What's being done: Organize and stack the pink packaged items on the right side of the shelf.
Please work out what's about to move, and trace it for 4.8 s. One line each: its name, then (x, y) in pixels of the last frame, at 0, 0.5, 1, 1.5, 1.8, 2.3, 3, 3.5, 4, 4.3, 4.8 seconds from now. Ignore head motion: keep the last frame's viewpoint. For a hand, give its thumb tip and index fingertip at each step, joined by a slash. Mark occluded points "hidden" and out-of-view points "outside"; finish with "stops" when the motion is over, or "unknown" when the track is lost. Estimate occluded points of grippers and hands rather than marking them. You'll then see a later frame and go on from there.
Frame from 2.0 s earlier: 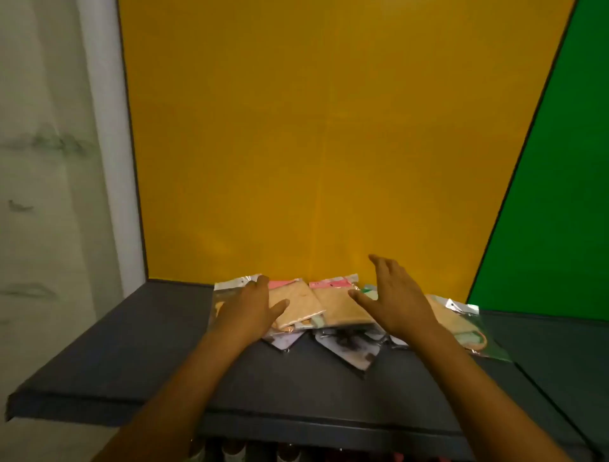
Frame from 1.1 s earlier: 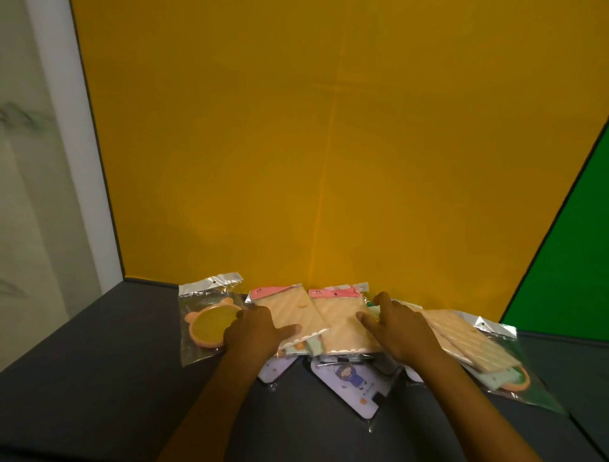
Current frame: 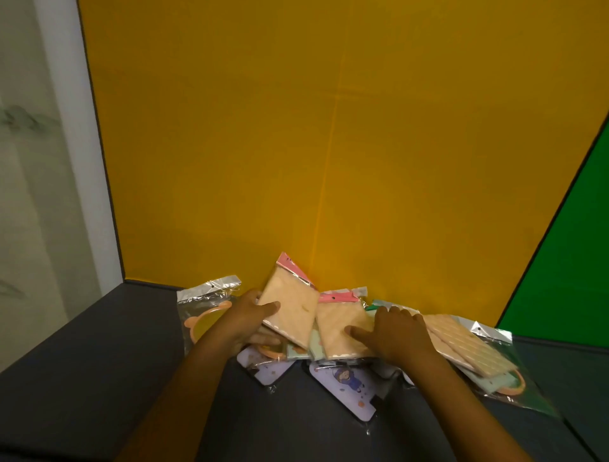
pink quilted rectangular package: (290, 303) (222, 327) (218, 341) (424, 440) hidden hidden outside outside outside stops
pink quilted rectangular package: (344, 328) (339, 326) (348, 324) (463, 345) outside outside outside outside outside (592, 375) (574, 382)
left hand: (281, 302)/(276, 300) (223, 347)/(223, 318) (221, 365)/(225, 329) (337, 404)/(334, 366) outside outside outside outside outside outside outside
right hand: (347, 323)/(375, 320) (327, 338)/(367, 329) (384, 323)/(378, 308) (525, 400)/(533, 371) outside outside outside outside outside outside outside

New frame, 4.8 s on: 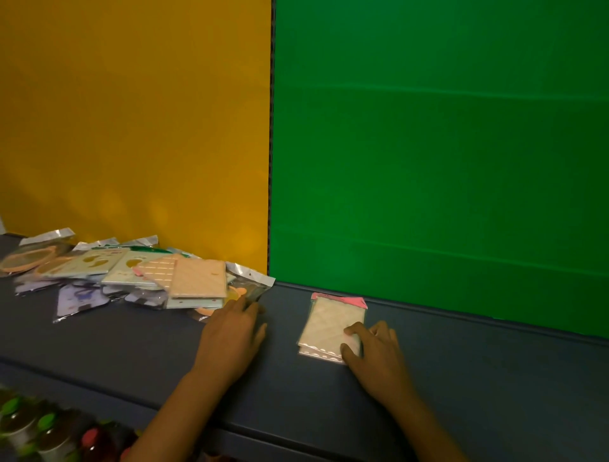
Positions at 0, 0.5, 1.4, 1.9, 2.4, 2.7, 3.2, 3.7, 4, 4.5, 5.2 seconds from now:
green footprint package with Happy Day lettering: (95, 262) (95, 262) (95, 262) (95, 262) (88, 258) (76, 258) (22, 238) outside outside outside outside
green footprint package with orange flower: (64, 265) (64, 265) (64, 265) (64, 265) (69, 263) (72, 262) (76, 260) (68, 256) (74, 256) (77, 246) (151, 287)
left hand: (268, 323)/(264, 303) (193, 308)/(196, 289) outside (44, 254)/(41, 249) (75, 261)/(66, 254) (62, 264)/(62, 258) (17, 251)/(27, 253) outside/(3, 246) outside/(4, 244) outside/(13, 248) (29, 278)/(47, 275)
right hand: (343, 341)/(345, 324) (281, 314)/(297, 288) (79, 280)/(105, 261) (96, 249)/(115, 235) (106, 245)/(123, 239) (100, 243)/(121, 237) (69, 252)/(99, 248) (21, 260)/(88, 251) (50, 258)/(94, 243) (80, 243)/(85, 244) (152, 309)/(169, 292)

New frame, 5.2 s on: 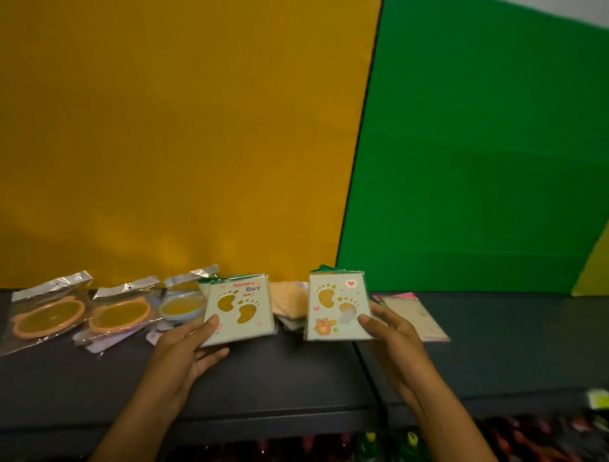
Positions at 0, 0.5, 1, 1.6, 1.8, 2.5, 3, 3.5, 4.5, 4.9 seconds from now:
green footprint package with Happy Day lettering: (238, 309) (452, 336) (537, 288) (544, 294) (555, 297) outside outside outside hidden hidden
green footprint package with orange flower: (339, 305) (475, 337) (542, 322) (528, 302) (521, 297) (507, 296) (486, 310) (476, 319) stops
left hand: (220, 319)/(222, 315) (356, 330)/(364, 322) (439, 300)/(444, 297) (470, 316)/(465, 309) (477, 322)/(469, 316) (498, 326)/(477, 318) (476, 319)/(464, 309) (471, 313)/(458, 300) (395, 367)/(375, 349) (331, 359)/(314, 344)
right hand: (358, 321)/(356, 306) (511, 356)/(502, 340) (581, 333)/(580, 315) (561, 312)/(553, 301) (554, 306)/(547, 294) (542, 302)/(535, 292) (518, 310)/(512, 300) (508, 319)/(500, 312) (444, 339)/(430, 320) (381, 328)/(370, 310)

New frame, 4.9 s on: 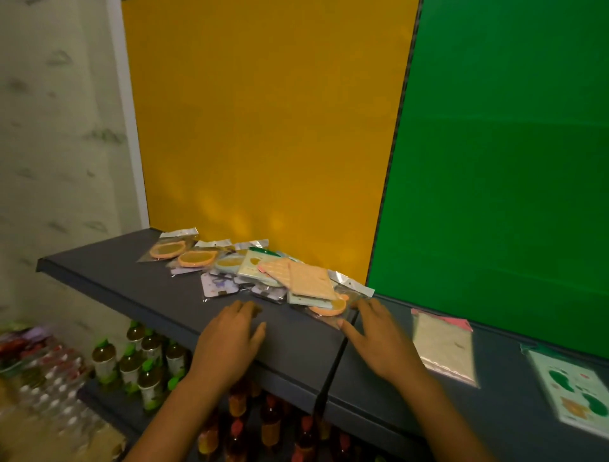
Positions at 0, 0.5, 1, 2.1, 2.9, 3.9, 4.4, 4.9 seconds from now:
pink quilted rectangular package: (312, 281) (312, 281) (302, 281) (234, 258) (282, 253) (388, 298) (405, 307) (438, 337)
pink quilted rectangular package: (276, 271) (276, 271) (276, 271) (284, 264) (326, 250) (467, 319) (485, 337) (485, 337)
left hand: (267, 319)/(264, 304) (306, 275)/(289, 267) (295, 276)/(279, 267) (216, 260)/(219, 260) (265, 255)/(267, 250) (376, 306)/(380, 296) (394, 309)/(395, 300) (427, 326)/(422, 311)
right hand: (340, 317)/(347, 301) (338, 277)/(345, 269) (335, 273)/(342, 270) (287, 277)/(308, 268) (359, 269)/(358, 266) (468, 348)/(465, 338) (473, 345)/(473, 333) (509, 352)/(525, 339)

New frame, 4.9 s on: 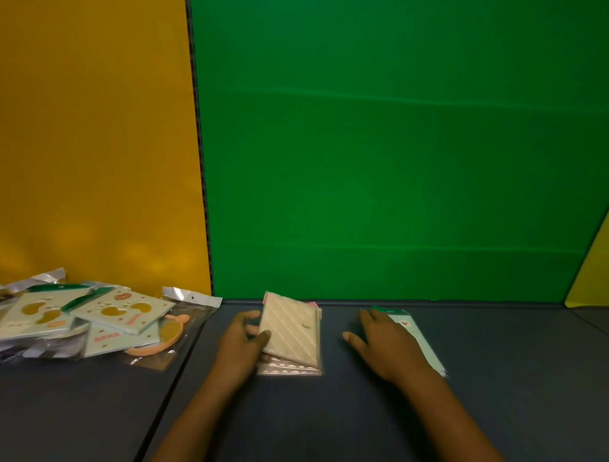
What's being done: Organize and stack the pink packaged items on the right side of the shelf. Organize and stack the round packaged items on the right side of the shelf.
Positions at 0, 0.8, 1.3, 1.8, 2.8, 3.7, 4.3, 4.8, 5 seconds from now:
left hand: (267, 329)/(262, 313) (235, 340)/(229, 315) outside outside outside outside outside outside outside
right hand: (343, 329)/(357, 309) (301, 325)/(312, 303) (109, 373)/(138, 331) outside outside outside outside outside outside

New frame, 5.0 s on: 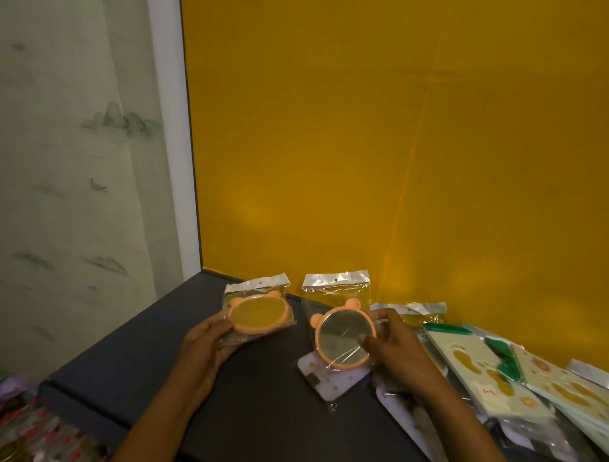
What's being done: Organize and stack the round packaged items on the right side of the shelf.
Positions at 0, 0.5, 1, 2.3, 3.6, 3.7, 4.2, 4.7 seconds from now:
round orange bear mirror in clear bag: (259, 312) (286, 318) (513, 460) outside outside outside outside outside
round orange bear mirror in clear bag: (344, 336) (399, 345) outside hidden outside outside hidden hidden
left hand: (233, 318)/(237, 310) (257, 324)/(258, 309) (456, 454)/(467, 429) outside outside outside outside outside
right hand: (360, 336)/(366, 318) (424, 350)/(433, 324) outside unknown

